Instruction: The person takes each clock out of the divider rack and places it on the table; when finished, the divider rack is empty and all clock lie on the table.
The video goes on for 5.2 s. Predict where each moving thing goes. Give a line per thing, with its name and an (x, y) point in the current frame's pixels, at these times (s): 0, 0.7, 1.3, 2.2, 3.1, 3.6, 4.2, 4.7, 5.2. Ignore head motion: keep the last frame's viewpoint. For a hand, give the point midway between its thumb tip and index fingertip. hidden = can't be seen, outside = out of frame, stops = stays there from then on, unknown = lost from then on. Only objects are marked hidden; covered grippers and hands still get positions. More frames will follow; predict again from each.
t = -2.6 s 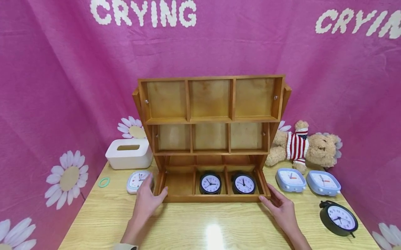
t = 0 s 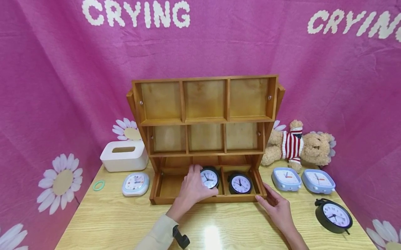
round black alarm clock: (209, 178) (200, 179) (195, 182) (146, 189) (105, 213) (117, 217) stops
left hand: (211, 177) (203, 177) (198, 180) (152, 187) (112, 209) (124, 213) (124, 209) (127, 200) (138, 193)

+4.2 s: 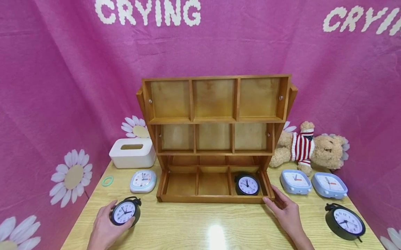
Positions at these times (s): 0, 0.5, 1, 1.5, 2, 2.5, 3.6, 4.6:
left hand: (131, 205) (134, 196) (146, 190) (165, 187) (186, 187) (211, 185) (248, 183) (252, 184)

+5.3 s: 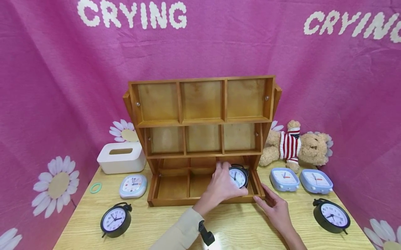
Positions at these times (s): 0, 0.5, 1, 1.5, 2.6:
round black alarm clock: (237, 178) (222, 184) (193, 195) (151, 199) (83, 213)
left hand: (239, 176) (224, 183) (197, 192) (155, 195) (90, 208)

